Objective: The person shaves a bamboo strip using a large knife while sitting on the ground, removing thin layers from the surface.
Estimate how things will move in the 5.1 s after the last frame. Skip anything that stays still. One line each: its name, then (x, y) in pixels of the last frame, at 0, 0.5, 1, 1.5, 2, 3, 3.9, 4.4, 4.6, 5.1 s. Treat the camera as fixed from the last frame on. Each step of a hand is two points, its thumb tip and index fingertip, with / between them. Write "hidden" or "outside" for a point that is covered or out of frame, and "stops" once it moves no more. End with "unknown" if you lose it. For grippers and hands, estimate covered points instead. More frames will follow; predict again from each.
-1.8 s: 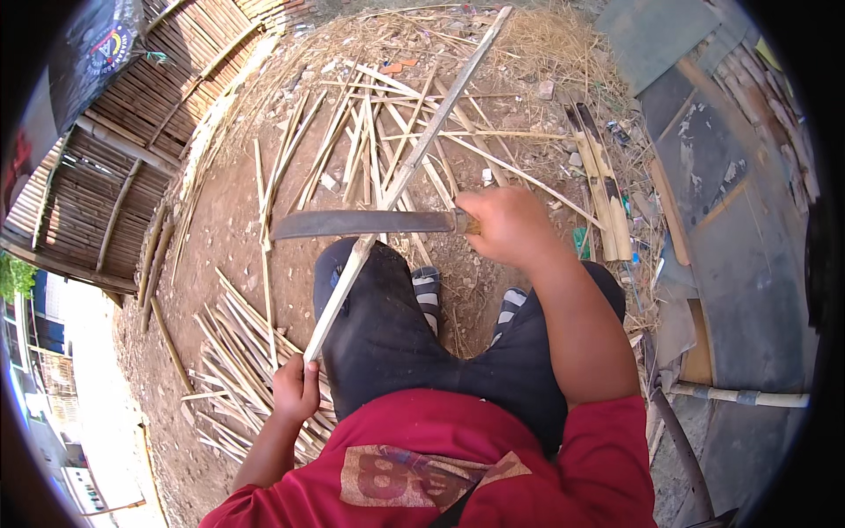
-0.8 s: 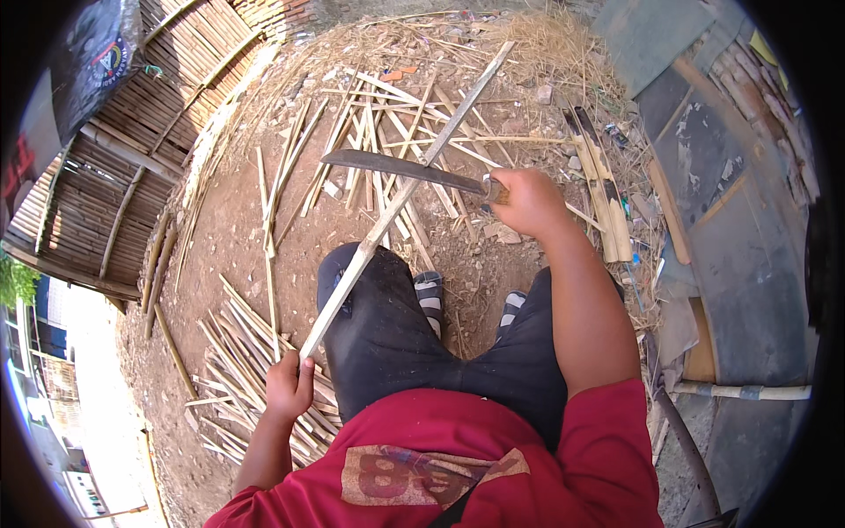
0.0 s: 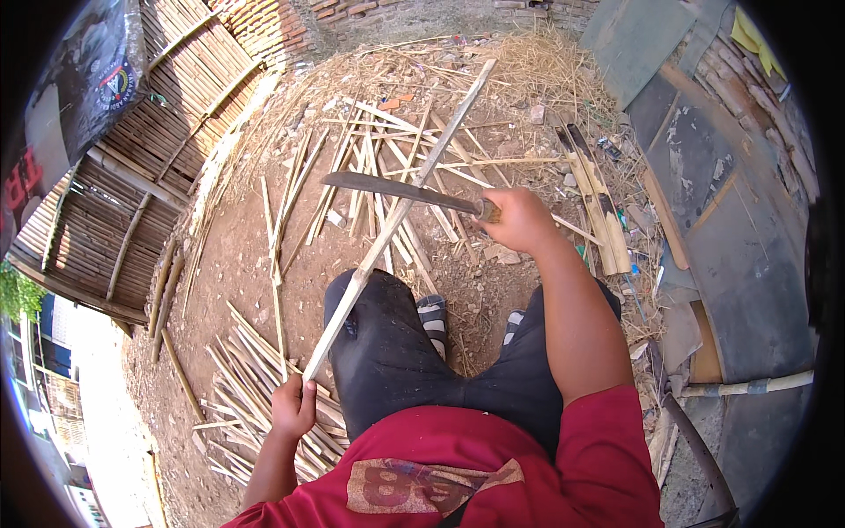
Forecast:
large knife with wooden handle: (415, 193) (429, 186) (412, 195) (398, 218) (397, 230) (470, 133) (419, 196) (442, 166) (442, 157) (427, 188)
thin bamboo strip: (397, 215) (393, 217) (385, 217) (389, 224) (395, 224) (390, 229) (401, 227) (402, 234) (396, 232) (402, 240)
left hand: (313, 381)/(302, 394) (297, 373)/(287, 388) (290, 376)/(281, 391) (291, 379)/(282, 394) (289, 383)/(281, 397) (285, 393)/(278, 405) (294, 392)/(288, 406) (293, 393)/(288, 407) (290, 391)/(282, 404) (289, 390)/(281, 402)
right hand: (481, 227)/(484, 212) (493, 220)/(498, 205) (483, 226)/(485, 207) (474, 234)/(472, 216) (478, 228)/(477, 207) (513, 187)/(524, 175) (499, 207)/(503, 182) stops

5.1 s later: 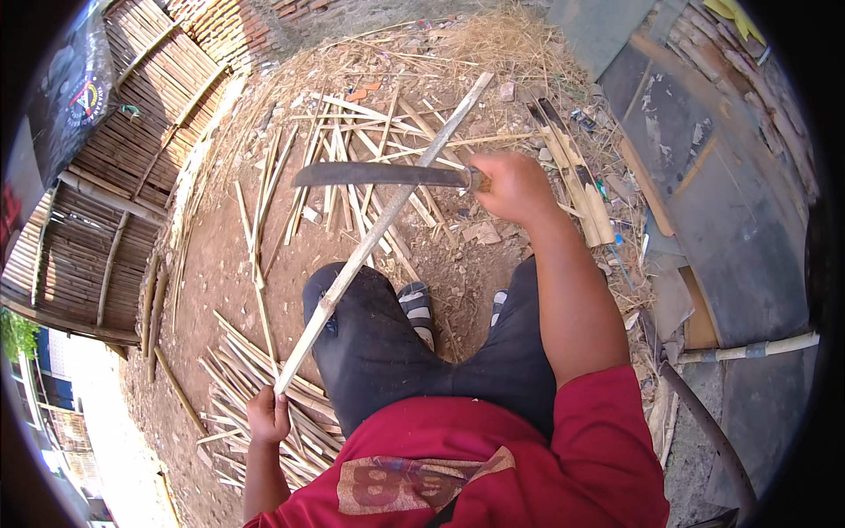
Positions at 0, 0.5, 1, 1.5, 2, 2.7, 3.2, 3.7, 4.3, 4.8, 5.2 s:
large knife with wooden handle: (396, 174) (419, 138) (461, 91) (425, 122) (405, 152) (416, 145) (398, 165) (362, 207) (378, 163) (414, 134) (382, 151)
thin bamboo strip: (378, 230) (371, 225) (367, 231) (396, 234) (392, 223) (401, 227) (393, 223) (402, 168) (415, 147) (412, 161) (400, 164)
left hand: (280, 394)/(273, 407) (276, 395)/(270, 407) (272, 402)/(266, 411) (279, 394)/(271, 398) (288, 384)/(278, 384) (318, 398)/(316, 404) (315, 394)/(312, 401) (331, 335)/(326, 341) (332, 306)/(323, 320) (326, 319)/(320, 327) (314, 330)/(309, 334)
right hand: (477, 183)/(478, 166) (489, 175)/(492, 154) (497, 154)/(505, 134) (489, 169)/(496, 152) (485, 183)/(483, 160) (491, 185)/(486, 158) (470, 198)/(469, 175) (461, 205)/(458, 186) (465, 192)/(460, 176) (475, 180)/(475, 162) (457, 192)/(459, 173)

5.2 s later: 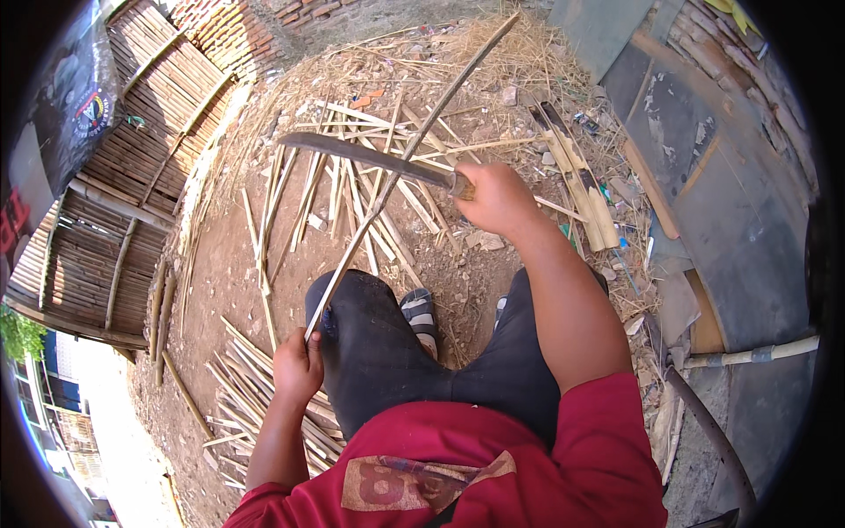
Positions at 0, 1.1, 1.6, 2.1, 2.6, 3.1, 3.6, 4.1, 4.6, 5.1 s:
large knife with wooden handle: (380, 158) (426, 127) (397, 157) (377, 199) (375, 190) (359, 222) (375, 191) (357, 213) (374, 192) (392, 175)
thin bamboo strip: (400, 170) (401, 194) (411, 190) (405, 191) (398, 156) (421, 136) (440, 130) (445, 120) (457, 115) (453, 120)
left hand: (316, 334)/(311, 338) (305, 360)/(299, 367) (320, 352)/(316, 366) (315, 356)/(313, 367) (339, 311)/(335, 323) (402, 262)/(386, 255) (414, 259)/(395, 247) (416, 249)/(392, 241) (430, 239)/(406, 229) (429, 240)/(406, 231)
right hand: (456, 197)/(458, 179) (482, 183)/(483, 163) (469, 198)/(468, 181) (469, 206)/(466, 188) (464, 211)/(461, 189) (459, 226)/(450, 203) (472, 203)/(463, 180) (457, 213)/(450, 192) (461, 205)/(460, 186) (473, 196)/(472, 180)

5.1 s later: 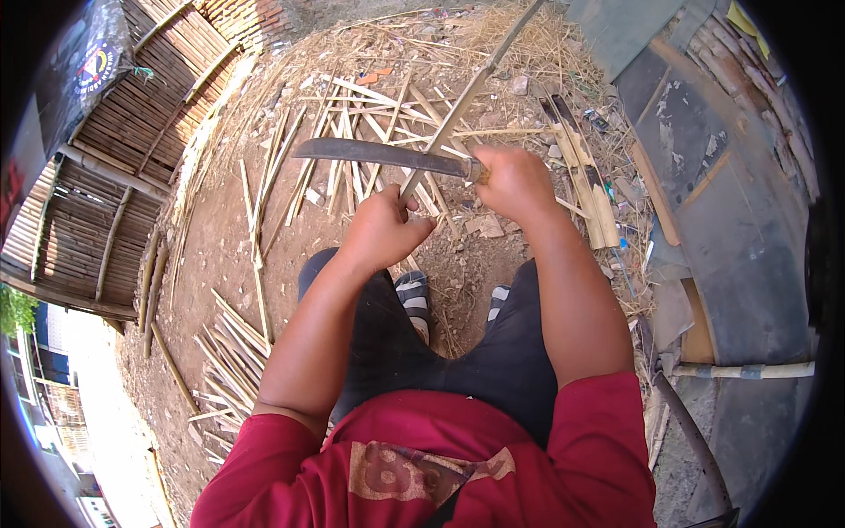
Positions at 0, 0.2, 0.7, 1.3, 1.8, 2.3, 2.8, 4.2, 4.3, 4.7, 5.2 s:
large knife with wooden handle: (395, 156) (379, 168) (376, 169) (388, 156) (409, 131) (403, 143) (381, 157) (470, 84) (502, 74) (400, 131) (398, 138)
thin bamboo strip: (462, 104) (458, 98) (467, 97) (456, 99) (468, 111) (449, 110) (453, 114) (412, 145) (407, 150) (408, 143) (424, 139)
left hand: (429, 225)/(405, 214) (427, 222)/(403, 217) (422, 230)/(397, 223) (405, 238)/(380, 233) (398, 246)/(374, 245) (382, 250)/(358, 255) (361, 237)/(346, 255) (310, 290)/(302, 303) (304, 294)/(298, 307) (303, 298)/(299, 310) (307, 298)/(301, 301)
right hand: (477, 183)/(477, 167) (474, 185)/(473, 170) (469, 187)/(470, 175) (473, 187)/(468, 172) (483, 179)/(477, 164) (480, 182)/(477, 164) (464, 189)/(459, 168) (510, 153)/(512, 142) (519, 149)/(523, 137) (484, 176)/(486, 155) (484, 181)/(488, 158)

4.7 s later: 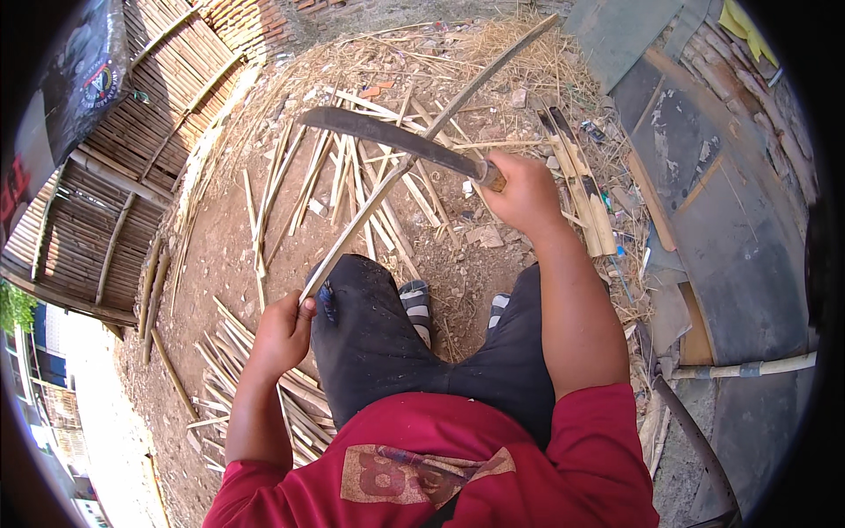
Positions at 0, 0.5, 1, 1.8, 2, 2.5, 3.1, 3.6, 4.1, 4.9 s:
large knife with wooden handle: (407, 141) (405, 148) (488, 91) (542, 78) (538, 78) (554, 86) (549, 123) (525, 119) (543, 120) (567, 126)
thin bamboo strip: (415, 153) (429, 150) (370, 147) hidden hidden hidden hidden hidden hidden hidden
thin bamboo strip: (261, 293) (261, 293) (261, 293) (261, 293) (261, 293) (261, 293) (213, 294) (220, 221) stops
left hand: (311, 300)/(307, 312) (315, 300)/(308, 304) (285, 310)/(279, 318) (276, 454)/(263, 467) (287, 446)/(272, 458) (302, 406)/(288, 413) (290, 406)/(285, 412) (269, 419)/(265, 426) (283, 342)/(276, 346) (272, 266)/(273, 276)
right hand: (486, 185)/(489, 165) (487, 190)/(490, 168) (519, 160)/(531, 148) (524, 147)/(537, 151) (520, 145)/(532, 149) (536, 138)/(548, 143) (535, 156)/(545, 163) (513, 156)/(526, 165) (532, 158)/(540, 164) (558, 162)/(568, 169)

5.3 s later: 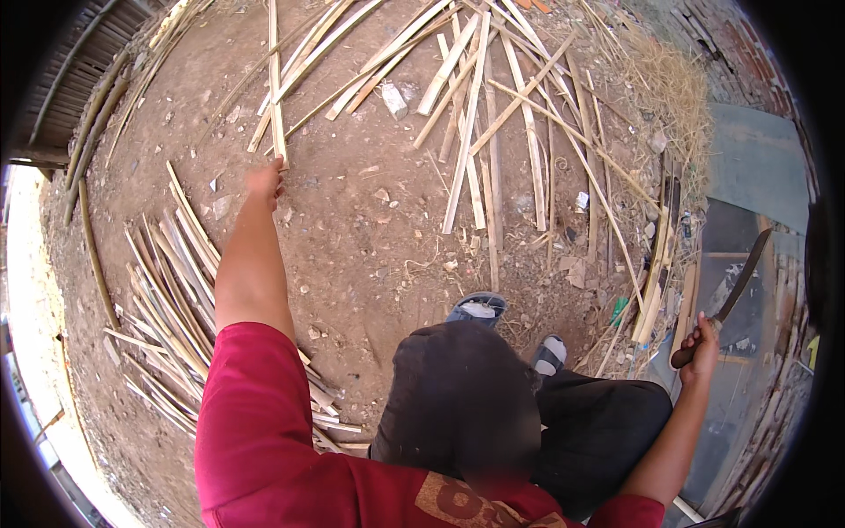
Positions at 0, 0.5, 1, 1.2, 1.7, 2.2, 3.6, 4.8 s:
large knife with wooden handle: (733, 298) (733, 296) (735, 305) (737, 319) (766, 360) (755, 355) (759, 390) (697, 297)
wide flat bamboo strip: (275, 77) (267, 120) (124, 160) (152, 78) (638, 115) (699, 272) (718, 333) (657, 278)
left hand: (282, 157)/(280, 167) (273, 229)/(266, 232) unknown
right hand: (704, 311)/(704, 322) (701, 315)/(702, 321) (701, 329)/(701, 332) (701, 342)/(701, 345) (733, 379)/(722, 371) (746, 346)/(739, 337) (746, 382)/(741, 382) (675, 357)/(684, 342)

